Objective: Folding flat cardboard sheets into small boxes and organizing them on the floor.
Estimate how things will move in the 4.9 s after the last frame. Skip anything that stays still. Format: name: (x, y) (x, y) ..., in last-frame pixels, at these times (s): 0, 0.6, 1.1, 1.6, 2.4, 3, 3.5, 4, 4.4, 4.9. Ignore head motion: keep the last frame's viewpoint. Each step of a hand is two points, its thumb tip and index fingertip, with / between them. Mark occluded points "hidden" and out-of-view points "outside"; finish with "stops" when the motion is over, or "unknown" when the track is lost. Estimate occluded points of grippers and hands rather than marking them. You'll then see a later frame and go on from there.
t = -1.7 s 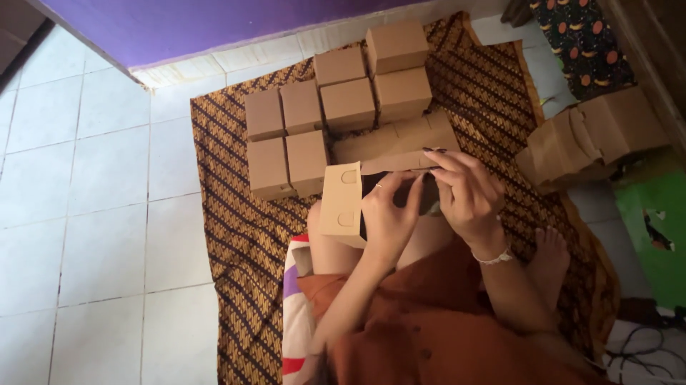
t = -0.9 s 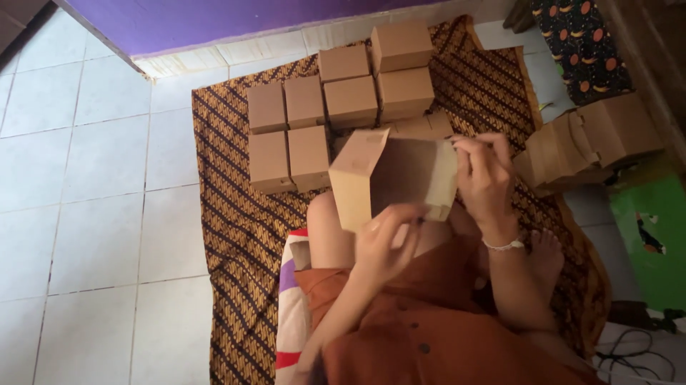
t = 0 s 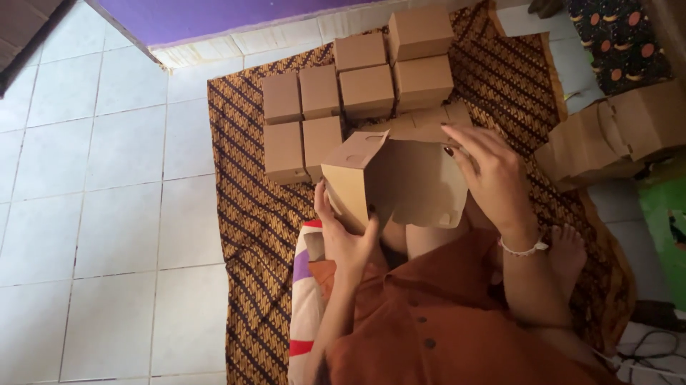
brown cardboard box: (390, 180) (394, 187) (393, 184) (383, 158) (384, 140) (398, 142) (401, 152) (388, 193) (416, 189) (427, 182)
left hand: (375, 213)/(317, 182) (383, 217)/(339, 181) (391, 215)/(340, 179) (373, 182)/(312, 147) (350, 187)/(307, 167) (352, 155)/(329, 125) (351, 155)/(365, 133) (351, 179)/(349, 179) (381, 174)/(375, 177) (389, 169)/(396, 179)
right hand: (453, 146)/(445, 127) (406, 163)/(397, 143) (395, 141)/(399, 144) (393, 114)/(385, 101) (401, 184)/(448, 124) (415, 170)/(455, 135) (415, 173)/(457, 139) (427, 218)/(405, 178) (461, 205)/(448, 160) (471, 194)/(461, 153)

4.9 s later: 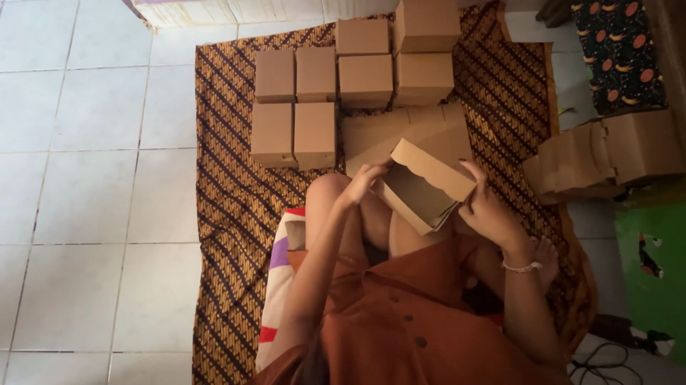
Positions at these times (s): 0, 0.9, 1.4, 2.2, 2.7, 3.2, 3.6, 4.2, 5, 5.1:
brown cardboard box: (423, 186) (415, 178) (413, 168) (414, 163) (410, 162) (413, 166) (404, 171) (382, 161) (446, 88) (449, 77)
left hand: (387, 169)/(393, 180) (358, 153)/(376, 147) (425, 206)/(385, 169) (418, 196)/(388, 163) (420, 195)/(397, 163) (399, 197)/(379, 167) (387, 186)/(334, 162) (339, 173)/(342, 171) (371, 195)/(369, 178) (374, 203)/(373, 191)
right hand: (466, 203)/(462, 161) (453, 205)/(422, 182) (449, 201)/(435, 163) (457, 199)/(441, 158) (444, 197)/(427, 161) (426, 213)/(420, 171) (422, 201)/(414, 183) (418, 194)/(412, 156) (472, 99)/(485, 110) (475, 87)/(488, 99)

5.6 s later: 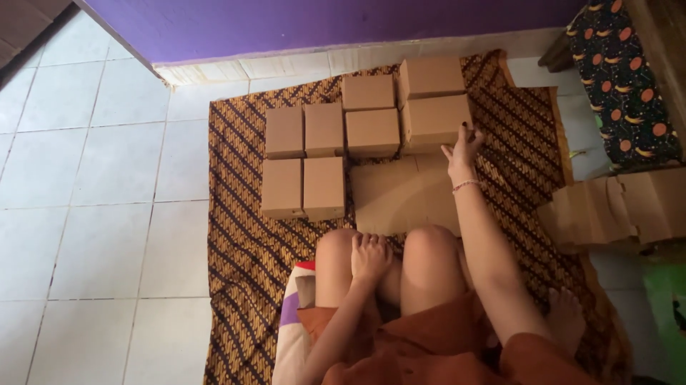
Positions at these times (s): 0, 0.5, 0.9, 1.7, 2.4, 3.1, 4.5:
die-cut cardboard box sheet: (409, 195) (409, 195) (409, 195) (409, 195) (419, 216) (418, 235) (429, 231)
right hand: (465, 121)/(478, 129) (463, 120)/(473, 128) (480, 165)/(485, 169) (480, 220)/(486, 218) (483, 229)/(487, 228) (487, 227)/(492, 231) (491, 184)/(501, 172)

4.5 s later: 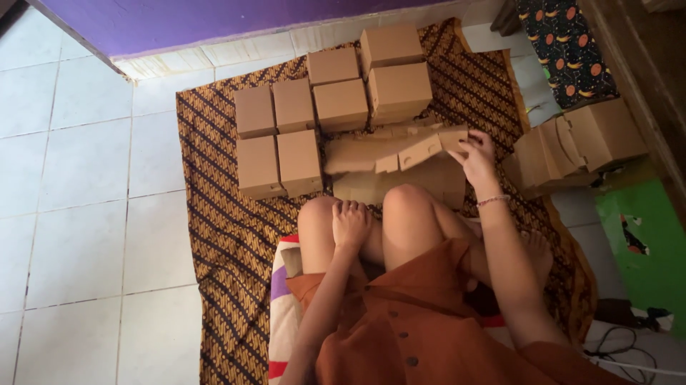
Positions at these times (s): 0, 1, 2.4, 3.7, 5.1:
die-cut cardboard box sheet: (394, 152) (395, 154) (389, 118) (422, 168) (412, 188)
left hand: (368, 212)/(361, 213) (369, 213)/(365, 212) (366, 224)/(385, 198) (366, 181)/(362, 165) (338, 195)/(345, 192)
right hand: (461, 142)/(468, 130) (464, 122)/(461, 103) (467, 109)/(470, 99) (389, 175)/(372, 167) (500, 148)/(494, 152)

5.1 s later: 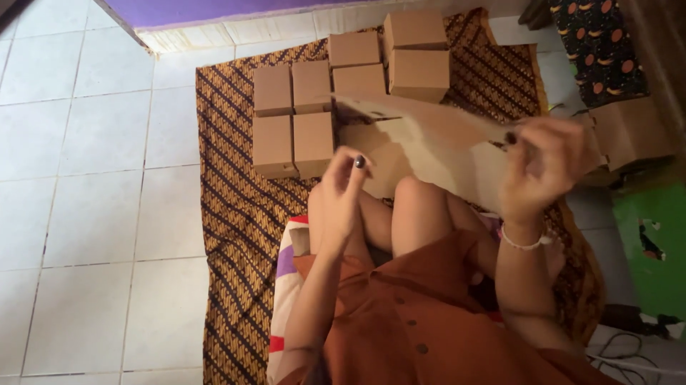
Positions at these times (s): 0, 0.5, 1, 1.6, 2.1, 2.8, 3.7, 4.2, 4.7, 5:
die-cut cardboard box sheet: (439, 139) (409, 150) (397, 146) (396, 149) (393, 156) (394, 153) (390, 153) (389, 143) (417, 145) (416, 173)
left hand: (360, 162)/(366, 161) (393, 173)/(386, 174) (403, 184)/(411, 171) (412, 186)/(417, 175) (415, 191)/(420, 181) (416, 190)/(419, 181) (412, 191)/(406, 171) (420, 202)/(426, 201) (421, 206)/(423, 185) (382, 166)/(382, 161)
right hand: (523, 123)/(516, 127) (484, 154)/(474, 158) (453, 168)/(455, 169) (445, 172)/(442, 174) (450, 171)/(445, 173) (440, 175)/(435, 178) (425, 175)/(420, 182) (440, 201)/(476, 129) (434, 197)/(473, 134) (448, 213)/(454, 150)

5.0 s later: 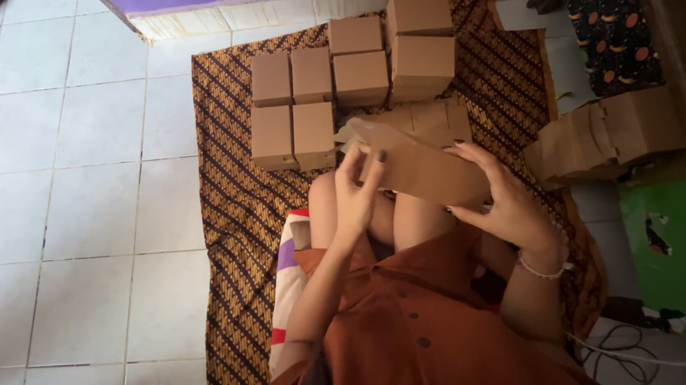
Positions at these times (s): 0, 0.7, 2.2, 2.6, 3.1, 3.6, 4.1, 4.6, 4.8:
die-cut cardboard box sheet: (418, 166) (403, 158) (412, 160) (409, 158) (406, 156) (407, 155) (404, 155) (398, 153) (403, 156)
left hand: (383, 159)/(383, 154) (450, 195)/(443, 189) (447, 176)/(456, 180) (448, 175)/(456, 181) (446, 173)/(455, 173) (443, 177)/(448, 179) (443, 176)/(453, 180) (437, 168)/(444, 169) (450, 177)/(448, 188)
right hand: (451, 208)/(458, 142) (427, 177)/(454, 170) (475, 168)/(474, 168) (469, 165)/(469, 162) (466, 163)/(471, 163) (465, 161)/(466, 161) (469, 164)/(465, 159) (448, 171)/(464, 172) (453, 185)/(465, 185)

